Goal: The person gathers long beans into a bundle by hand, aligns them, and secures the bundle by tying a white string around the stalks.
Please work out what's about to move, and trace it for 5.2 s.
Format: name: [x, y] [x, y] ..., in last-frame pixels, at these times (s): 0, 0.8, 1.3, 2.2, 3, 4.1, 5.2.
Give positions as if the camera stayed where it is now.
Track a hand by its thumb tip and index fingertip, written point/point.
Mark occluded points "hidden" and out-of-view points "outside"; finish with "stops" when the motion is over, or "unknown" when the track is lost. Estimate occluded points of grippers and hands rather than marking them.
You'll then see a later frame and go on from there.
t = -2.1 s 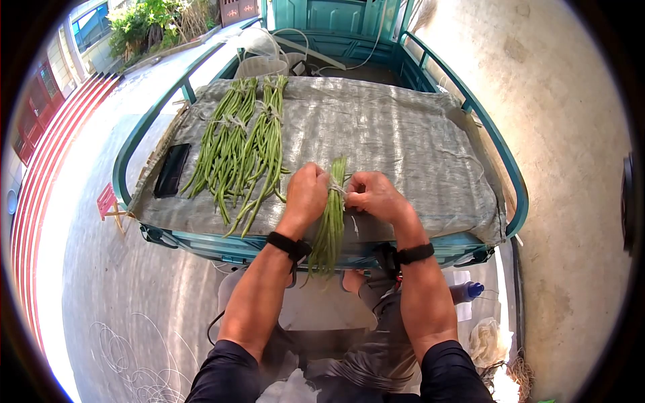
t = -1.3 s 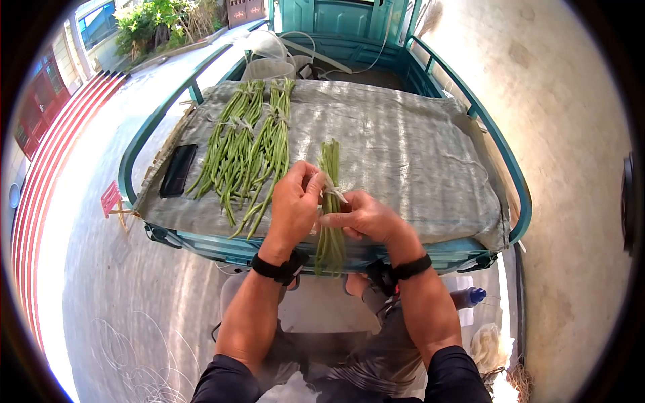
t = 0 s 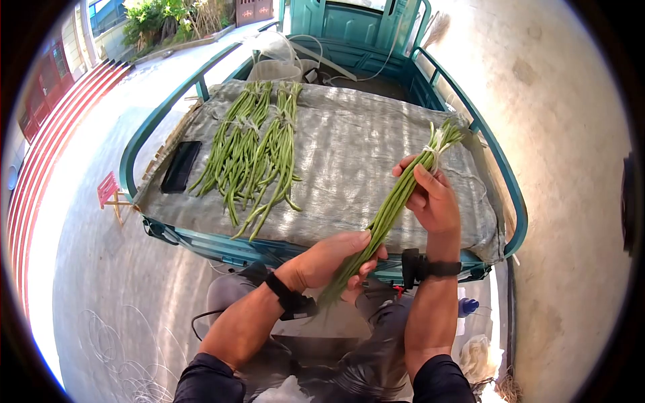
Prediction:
bundle of green long beans: [390, 212] [402, 214] [397, 204] [389, 201] [379, 203] [356, 236] [355, 232]
left hand: [368, 230]/[383, 257] [382, 236]/[397, 240] [373, 240]/[383, 234] [371, 244]/[377, 239] [364, 241]/[368, 255] [355, 243]/[361, 256] [356, 241]/[362, 255]
right hand: [421, 166]/[407, 162] [436, 172]/[416, 169] [417, 175]/[400, 172] [403, 174]/[392, 170] [388, 175]/[379, 176] [378, 203]/[381, 204] [479, 210]/[475, 201]

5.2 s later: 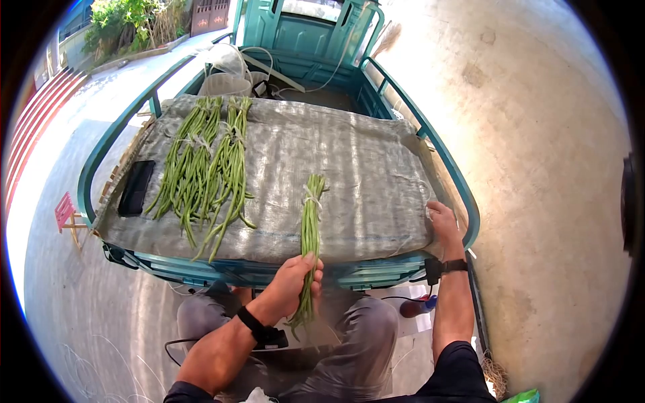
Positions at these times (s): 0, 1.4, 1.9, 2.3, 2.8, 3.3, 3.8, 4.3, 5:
white string: [420, 188] [369, 207] [373, 200] [366, 202] [320, 227] [323, 222] [309, 231] [310, 228] [292, 242]
left hand: [312, 253]/[319, 266] [310, 249]/[318, 262] [309, 247]/[316, 260] [303, 240]/[315, 252] [306, 237]/[319, 248] [299, 232]/[317, 240] [305, 233]/[322, 240] [307, 235]/[320, 246] [318, 241]/[324, 256]
right hand: [429, 212]/[426, 204] [380, 214]/[380, 213] [381, 204]/[380, 203] [375, 201]/[372, 199] [328, 223]/[326, 225] [333, 218]/[329, 218] [320, 227]/[318, 227] [323, 227]/[320, 226] [306, 239]/[305, 236]

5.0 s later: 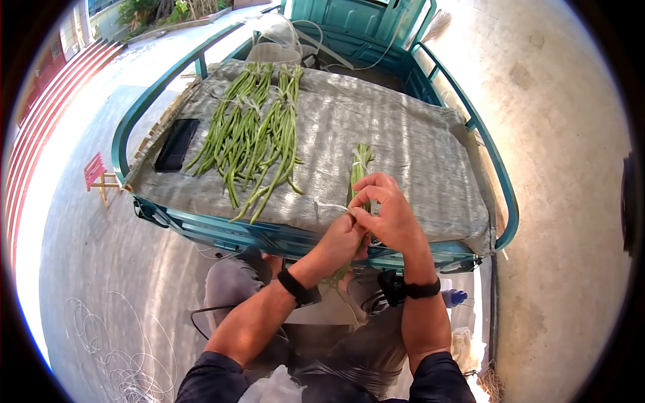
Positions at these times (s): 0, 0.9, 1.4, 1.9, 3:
bundle of green long beans: [357, 212] [363, 225] [362, 222] [362, 199] [361, 200]
white string: [347, 210] [366, 200] [370, 204] [367, 208] [365, 207]
left hand: [369, 214]/[372, 230] [368, 195]/[383, 206] [363, 189]/[381, 208] [365, 201]/[369, 219] [359, 197]/[352, 199]
right hand: [358, 210]/[358, 207] [360, 200]/[340, 187] [367, 201]/[361, 199] [372, 207]/[371, 206] [369, 205]/[370, 209]

